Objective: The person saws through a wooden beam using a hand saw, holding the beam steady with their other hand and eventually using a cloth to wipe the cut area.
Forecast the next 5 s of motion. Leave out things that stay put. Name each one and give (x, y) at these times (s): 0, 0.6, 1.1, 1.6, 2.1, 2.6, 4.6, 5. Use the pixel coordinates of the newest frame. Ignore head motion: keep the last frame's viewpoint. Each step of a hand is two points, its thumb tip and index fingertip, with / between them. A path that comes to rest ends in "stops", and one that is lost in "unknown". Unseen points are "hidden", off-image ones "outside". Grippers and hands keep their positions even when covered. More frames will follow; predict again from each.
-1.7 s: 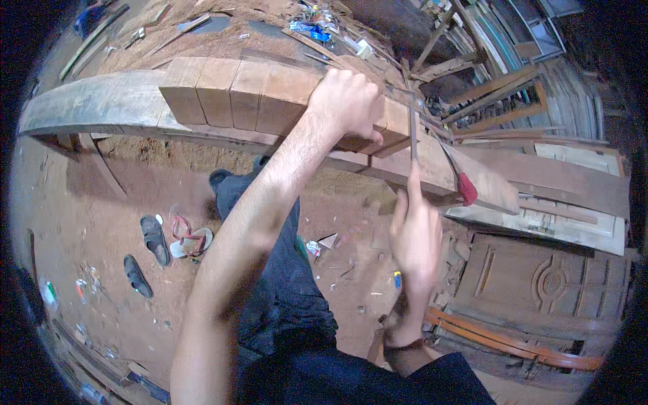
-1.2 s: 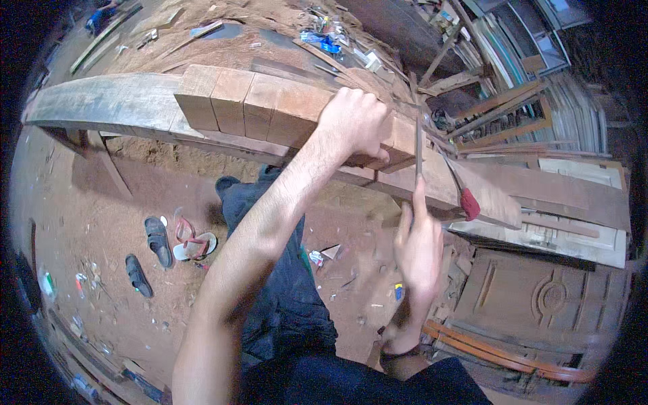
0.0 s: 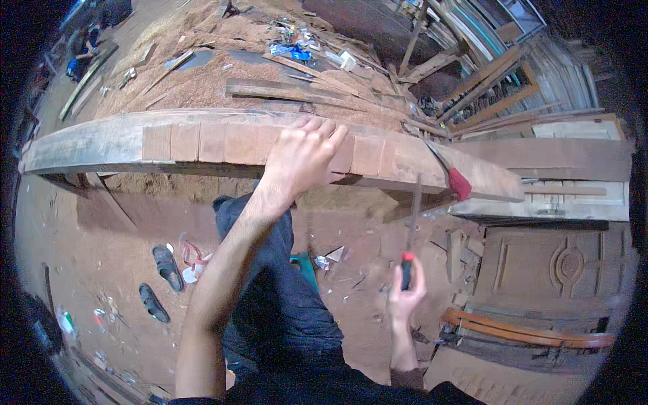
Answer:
wooden block with cross cuts: (265, 145) (261, 153) (258, 158) (262, 131) (265, 128) (264, 129) (259, 160) (259, 162)
file with red and black handle: (411, 238) (386, 206) (409, 210) (409, 153) (410, 153) (414, 159) stops
saw blade with red cloth grip: (449, 169) (449, 169) (449, 169) (449, 169) (449, 169) (439, 163) (382, 171) (385, 170)
left hand: (334, 168)/(335, 132) (330, 172)/(332, 140) (327, 169)/(331, 143) (342, 161)/(333, 114) (341, 157)/(327, 110) (344, 156)/(331, 111) (326, 175)/(339, 147) (324, 176)/(338, 146)
right hand: (397, 268)/(410, 256) (375, 235)/(379, 227) (396, 222)/(400, 215) (416, 173)/(422, 169) (418, 175)/(425, 168) (444, 181)/(453, 173) (366, 200)/(355, 219) (366, 197)/(355, 216)

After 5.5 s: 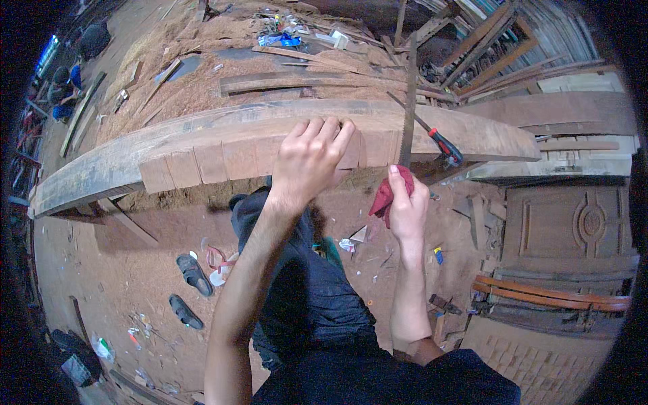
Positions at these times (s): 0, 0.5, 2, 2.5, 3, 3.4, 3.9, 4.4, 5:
wooden block with cross cuts: (267, 155) (266, 156) (265, 156) (265, 158) (264, 147) (263, 123) (266, 152) (265, 154) (261, 122)
saw blade with red cloth grip: (407, 137) (398, 139) (403, 133) (400, 131) (396, 142) (393, 180) (407, 136) (397, 131) (398, 177)
left hand: (338, 161)/(345, 126) (336, 159)/(344, 125) (338, 152)/(343, 127) (338, 152)/(344, 126) (345, 151)/(345, 116) (354, 139)/(341, 91) (341, 158)/(345, 122) (336, 151)/(345, 124) (355, 138)/(342, 90)
right hand: (393, 166)/(384, 187) (387, 165)/(379, 188) (390, 162)/(382, 184) (387, 163)/(380, 186) (384, 168)/(377, 195) (384, 212)/(381, 232) (398, 163)/(387, 189) (386, 158)/(380, 185) (389, 209)/(386, 229)

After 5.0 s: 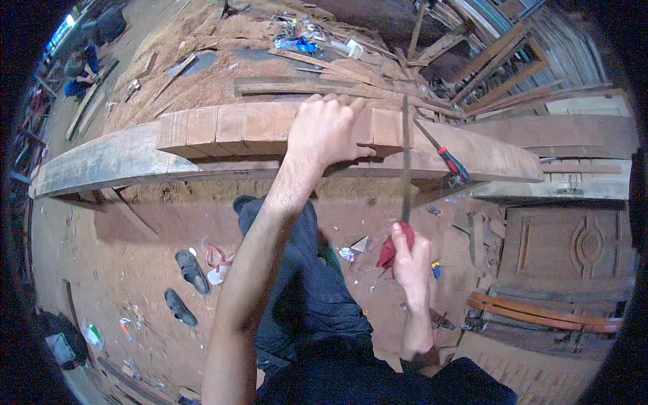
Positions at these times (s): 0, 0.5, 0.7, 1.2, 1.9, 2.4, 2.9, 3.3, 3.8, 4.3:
wooden block with cross cuts: (277, 128) (280, 160) (282, 161) (278, 140) (279, 155) (279, 146) (279, 143) (280, 151) (279, 122) (279, 147)
saw blade with red cloth grip: (407, 192) (412, 141) (411, 143) (402, 162) (414, 151) (401, 164) (419, 173) (410, 140) (396, 191) (410, 139)
left hand: (369, 151)/(359, 103) (350, 161)/(361, 138) (350, 161)/(361, 138) (357, 160)/(360, 120) (348, 157)/(358, 135) (350, 160)/(357, 125) (354, 158)/(359, 121) (347, 151)/(358, 129) (362, 145)/(353, 106) (350, 158)/(359, 124)
right hand: (396, 223)/(392, 241) (403, 168)/(395, 191) (399, 171)/(393, 194) (386, 193)/(383, 215) (402, 180)/(393, 201) (386, 193)/(381, 213) (400, 207)/(389, 220) (397, 165)/(386, 187) (381, 220)/(373, 242) (399, 164)/(388, 189)

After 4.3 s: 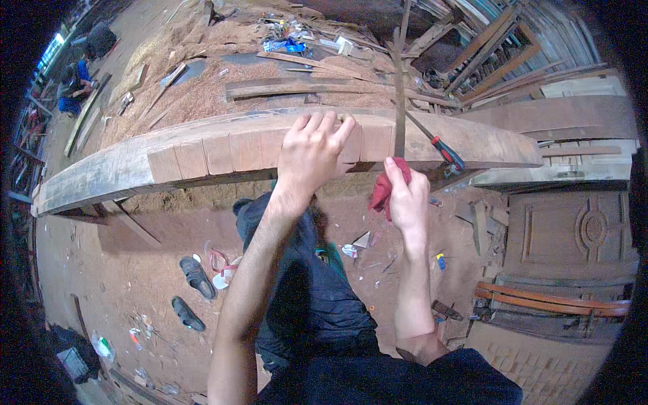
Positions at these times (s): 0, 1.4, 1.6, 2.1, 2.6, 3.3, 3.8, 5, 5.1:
wooden block with cross cuts: (269, 149) (271, 155) (270, 156) (270, 153) (268, 122) (270, 153) (268, 152) (268, 123) (267, 126)
saw blade with red cloth grip: (400, 132) (398, 132) (398, 131) (398, 131) (398, 187) (402, 130) (400, 131) (394, 168) (397, 172)
left hand: (341, 155)/(347, 120) (339, 149)/(348, 125) (338, 150)/(347, 125) (338, 155)/(348, 123) (363, 138)/(345, 93) (337, 146)/(346, 124) (337, 145)/(346, 123) (357, 141)/(341, 99) (357, 139)/(343, 98)
right hand: (390, 158)/(381, 183) (388, 157)/(380, 182) (388, 156)/(381, 181) (387, 159)/(384, 184) (392, 218)/(389, 235) (391, 157)/(384, 181) (389, 157)/(385, 178) (383, 199)/(376, 220) (389, 204)/(388, 222)

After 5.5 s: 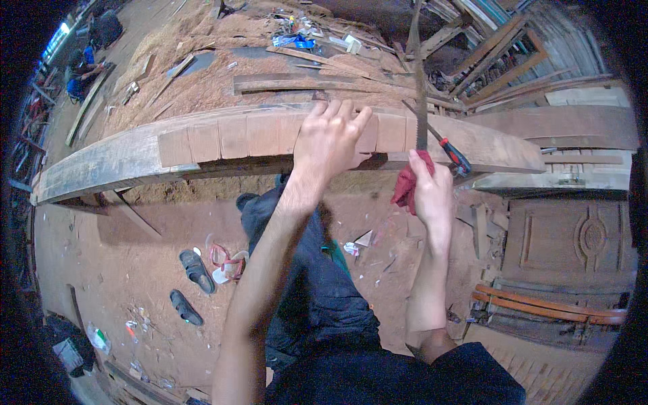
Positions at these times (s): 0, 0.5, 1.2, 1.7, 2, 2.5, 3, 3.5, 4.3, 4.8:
wooden block with cross cuts: (283, 135) (281, 144) (284, 114) (281, 137) (280, 143) (282, 117) (282, 138) (282, 143) (284, 140) (278, 119)
saw blade with red cloth grip: (422, 124) (412, 125) (409, 183) (415, 122) (412, 123) (408, 173) (418, 122) (414, 123) (417, 124) (400, 146)
left hand: (359, 148)/(362, 111) (354, 140)/(363, 120) (371, 134)/(357, 89) (357, 141)/(359, 112) (354, 142)/(360, 117) (376, 134)/(357, 92) (360, 150)/(362, 112) (355, 139)/(364, 117) (356, 138)/(361, 111) (365, 134)/(355, 95)
right hand: (410, 153)/(402, 174) (402, 152)/(395, 175) (399, 214)/(395, 229) (403, 146)/(396, 167) (401, 152)/(396, 173) (398, 202)/(391, 222) (406, 148)/(400, 171) (402, 149)/(399, 171) (407, 153)/(400, 173) (394, 184)/(392, 202)

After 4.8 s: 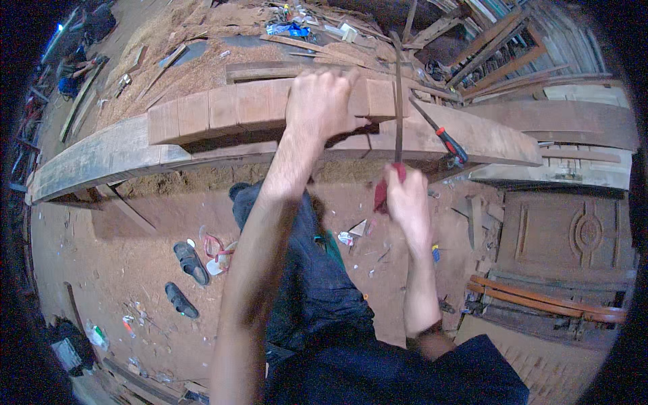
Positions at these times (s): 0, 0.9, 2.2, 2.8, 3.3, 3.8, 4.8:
wooden block with cross cuts: (273, 104) (279, 124) (278, 121) (278, 99) (278, 126) (277, 100) (277, 123)
saw blade with red cloth grip: (399, 134) (412, 108) (412, 105) (406, 158) (414, 113) (404, 133) (413, 109)
left hand: (364, 120)/(354, 80) (353, 117)/(363, 98) (359, 130)/(362, 94) (370, 117)/(354, 76) (351, 131)/(360, 102) (365, 117)/(354, 76) (351, 114)/(361, 97)
right hand: (392, 172)/(389, 190) (401, 135)/(395, 154) (402, 133)/(395, 151) (397, 190)/(389, 209) (406, 140)/(399, 161) (391, 164)/(387, 186) (402, 134)/(395, 156)

